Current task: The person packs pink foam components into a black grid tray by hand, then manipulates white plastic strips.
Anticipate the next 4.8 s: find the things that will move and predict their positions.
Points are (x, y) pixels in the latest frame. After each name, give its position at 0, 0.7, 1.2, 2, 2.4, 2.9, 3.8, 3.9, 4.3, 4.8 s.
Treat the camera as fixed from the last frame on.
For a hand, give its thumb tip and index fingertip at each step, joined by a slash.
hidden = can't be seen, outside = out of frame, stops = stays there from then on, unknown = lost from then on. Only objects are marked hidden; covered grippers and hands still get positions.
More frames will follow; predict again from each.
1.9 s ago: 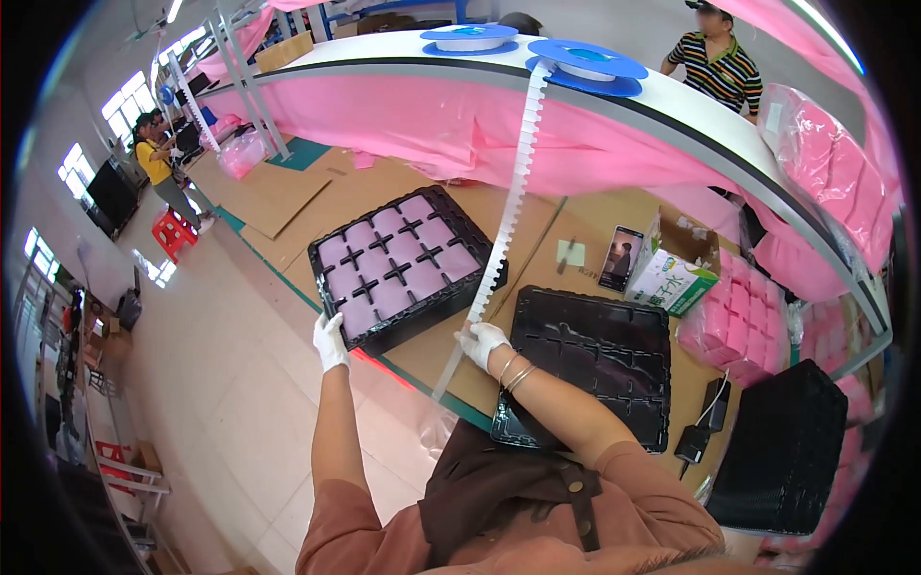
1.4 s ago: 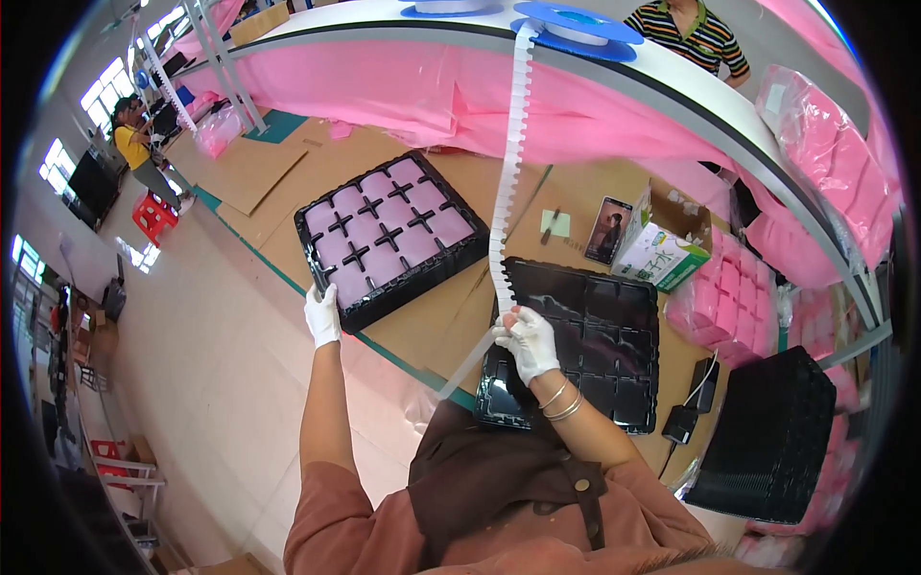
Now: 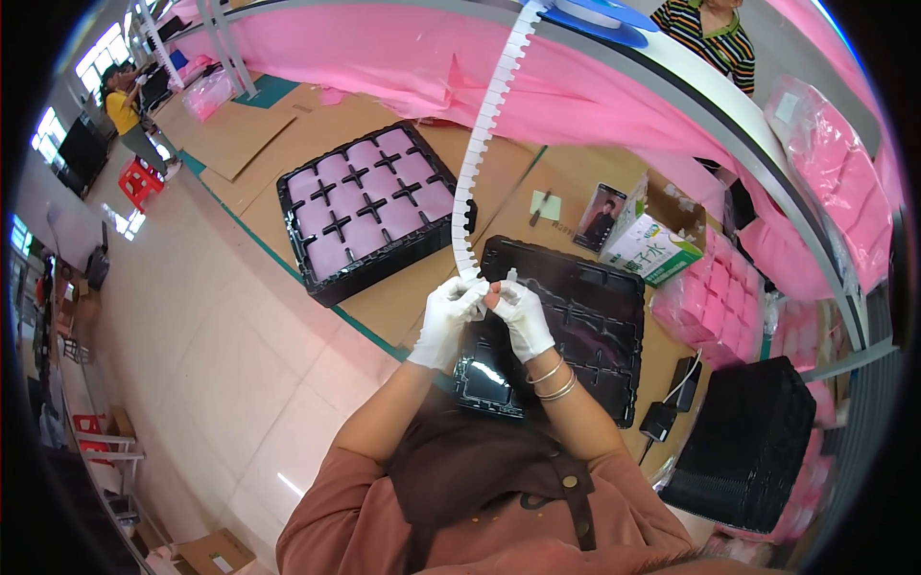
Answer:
white notched plastic strip: (469, 165) (446, 165) (447, 159) (473, 161) (452, 165) (474, 161) (472, 161) (475, 155) (491, 145) (461, 132)
left hand: (481, 285)/(483, 288) (474, 266)/(472, 260) (470, 280)/(468, 273) (489, 292)/(488, 293) (463, 279)/(462, 280) (474, 285)/(477, 289) (466, 283)/(470, 289) (469, 286)/(472, 292) (493, 288)/(497, 292) (445, 260)/(450, 263)
right hand: (485, 296)/(485, 291) (503, 360)/(505, 355) (627, 238)/(627, 242) (496, 305)/(505, 302) (500, 355)/(504, 351) (495, 315)/(499, 300) (489, 339)/(494, 321) (486, 329)/(491, 314) (498, 315)/(500, 315) (625, 299)/(628, 300)

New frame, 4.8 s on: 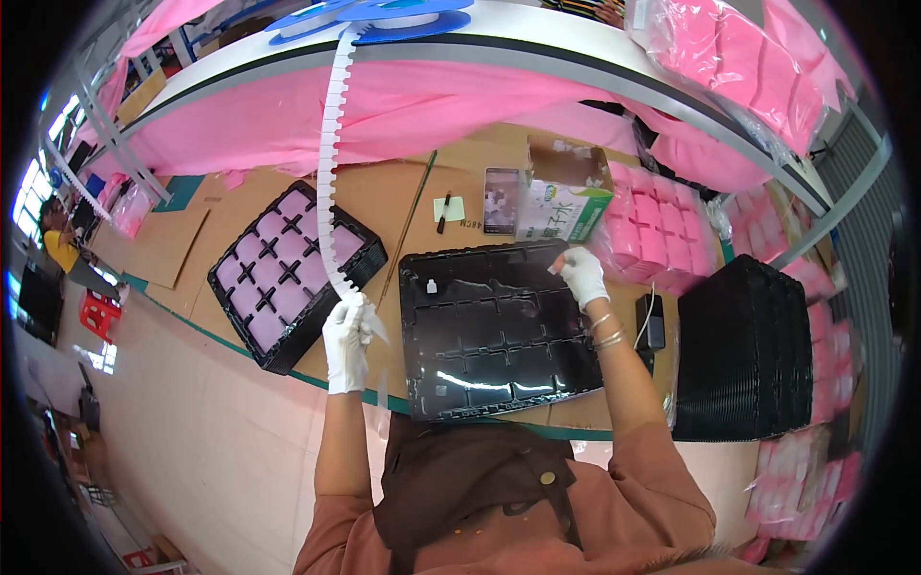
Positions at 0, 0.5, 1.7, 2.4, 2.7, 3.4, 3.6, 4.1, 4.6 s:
white notched plastic strip: (328, 180) (345, 180) (337, 173) (340, 165) (354, 168) (349, 187) (346, 193) (372, 173) (353, 190)
left hand: (358, 299)/(365, 300) (376, 306)/(379, 305) (397, 267)/(408, 263) (381, 262)/(392, 263) (388, 262)/(399, 268) (383, 286)/(394, 287) (377, 291)/(388, 293) (416, 282)/(424, 286) (391, 306)/(401, 306)
right hand: (553, 267)/(557, 267) (548, 269)/(553, 256) (408, 277)/(412, 274) (460, 304)/(469, 297) (587, 300)/(586, 300) (568, 363)/(578, 353) (574, 370)/(576, 353) (573, 368)/(577, 363) (577, 365)/(577, 361)

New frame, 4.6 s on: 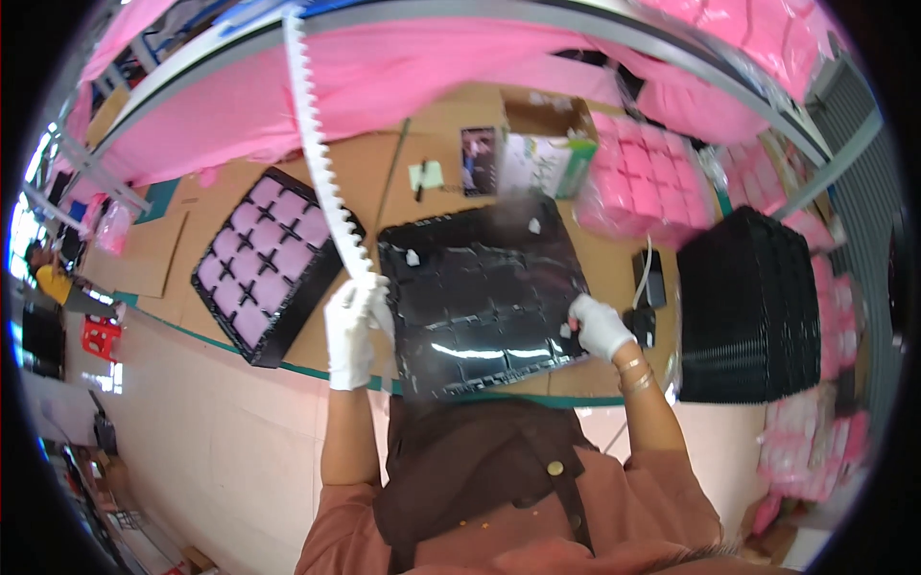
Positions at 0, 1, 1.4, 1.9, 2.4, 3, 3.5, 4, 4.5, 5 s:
white notched plastic strip: (319, 165) (315, 181) (292, 186) (290, 189) (263, 209) (261, 220) (281, 181) (328, 171) stops
pink foam grid sheet: hidden hidden hidden hidden hidden hidden hidden (644, 172) (646, 170) (638, 190)
left hand: (371, 281)/(382, 281) (356, 292)/(368, 292) (345, 306)/(357, 305) (346, 305)/(358, 305) (339, 309)/(352, 310) (331, 315)/(343, 314) (335, 310)/(343, 309) (307, 312)/(292, 304) (445, 255)/(443, 246) (575, 206)/(588, 209)
right hand: (576, 328)/(575, 324) (579, 274)/(574, 272) (548, 233)/(547, 226) (554, 231)/(552, 228) (433, 249)/(433, 248) (428, 253)/(430, 253) (559, 120)/(553, 117) (626, 202)/(623, 197) (642, 178)/(644, 175) (623, 250)/(615, 244)

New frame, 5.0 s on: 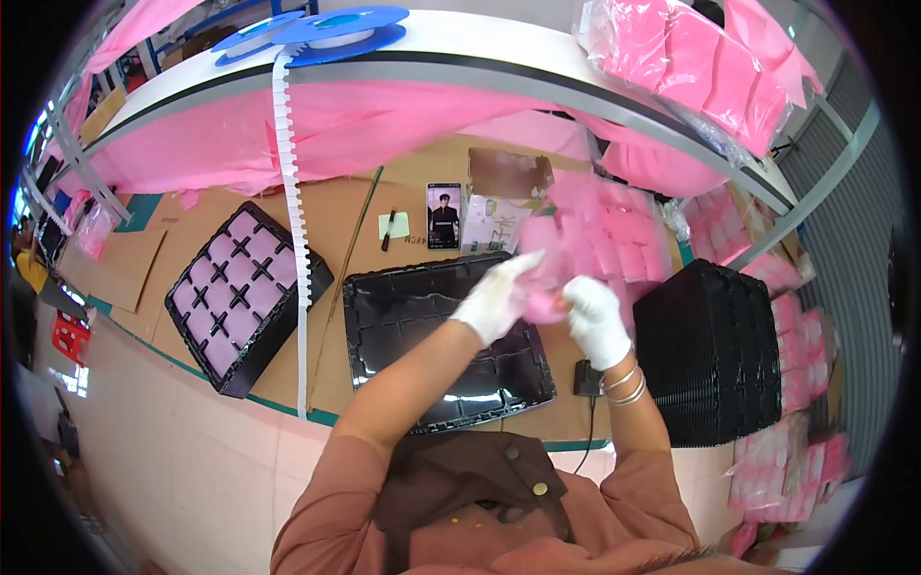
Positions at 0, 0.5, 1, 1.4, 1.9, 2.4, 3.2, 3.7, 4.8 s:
black plastic grid tray: (439, 331) (439, 331) (439, 331) (439, 331) (439, 331) (439, 331) (439, 331) (445, 344) (202, 316)
pink foam grid sheet: (590, 252) (434, 333) (447, 343) (447, 343) (446, 343) (446, 343) (445, 341) (442, 343) (198, 317)
left hand: (530, 265)/(543, 267) (382, 356)/(379, 350) (383, 363)/(372, 350) (383, 358)/(367, 344) (343, 346)/(321, 328) (439, 329)/(421, 298) (407, 387)/(394, 366) (379, 406)/(356, 376) (194, 423)/(184, 409)
right hand: (574, 307)/(565, 302) (508, 338)/(510, 323) (522, 342)/(533, 325) (528, 338)/(537, 321) (551, 317)/(556, 306) (489, 272)/(483, 267) (507, 360)/(509, 341) (534, 362)/(538, 329) (357, 316)/(352, 299)

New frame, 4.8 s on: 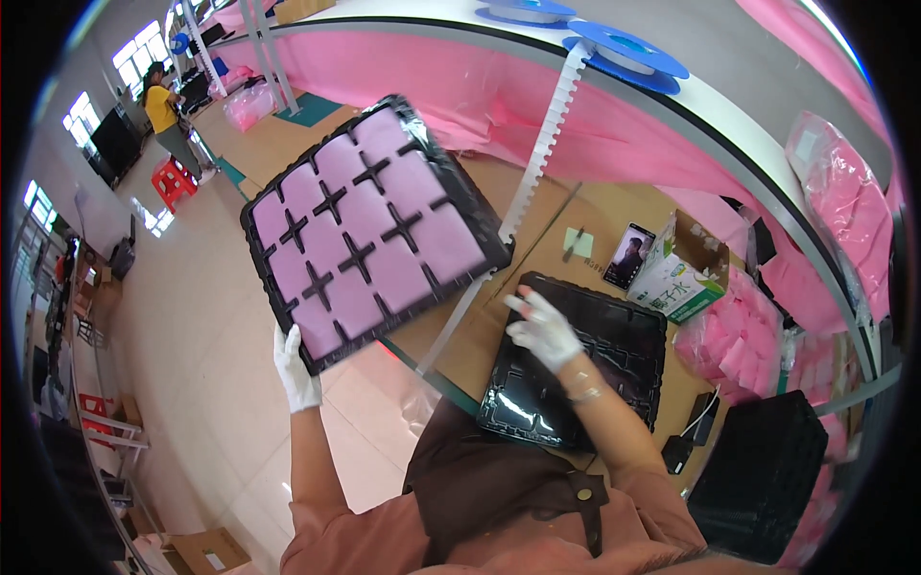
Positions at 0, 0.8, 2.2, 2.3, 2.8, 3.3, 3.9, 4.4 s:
white notched plastic strip: (521, 201) (548, 203) (511, 194) (512, 194) (543, 186) (555, 194) (534, 190) (586, 202)
black plastic grid tray: (370, 233) (412, 224) stops
pink foam grid sheet: (370, 233) (412, 224) stops
left hand: (301, 325)/(294, 307) (349, 275)/(334, 273) (490, 295)/(487, 307) (493, 298)/(491, 310) (545, 294)/(542, 301) (554, 290)/(552, 292) (539, 285)/(538, 286) (571, 284)/(571, 293)
right hand: (531, 308)/(523, 290) (561, 310)/(558, 311) (553, 298)/(556, 293) (552, 291)/(557, 287) (551, 317)/(548, 315) (561, 326)/(561, 323) (535, 355)/(545, 346) (573, 323)/(579, 322)

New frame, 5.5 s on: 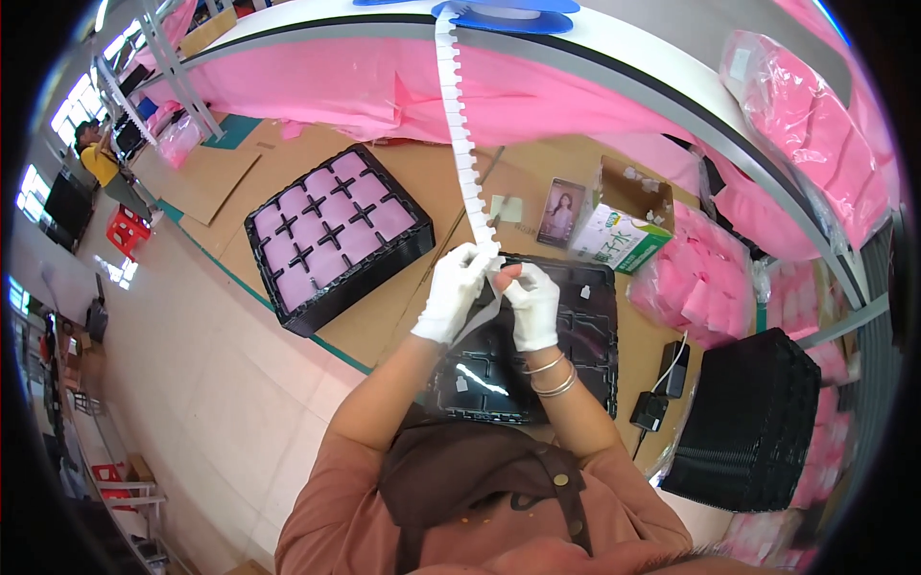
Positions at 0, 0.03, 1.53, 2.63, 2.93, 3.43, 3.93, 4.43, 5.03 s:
white notched plastic strip: (466, 165) (464, 167) (393, 202) (403, 190) (399, 192) (415, 194) (421, 194) (416, 224) (417, 224)
left hand: (488, 249)/(491, 261) (489, 248)/(492, 259) (379, 279)/(389, 281) (379, 294)/(387, 300) (376, 299)/(384, 306) (384, 316)/(391, 321) (389, 318)/(397, 321) (390, 325)/(395, 328) (389, 328)/(396, 332)
right hand: (491, 282)/(496, 279) (493, 283)/(500, 280) (598, 393)/(597, 390) (588, 291)/(591, 290) (593, 293)/(590, 292) (486, 273)/(490, 272) (487, 277)/(491, 275) (475, 377)/(474, 376) (475, 385)/(477, 386)

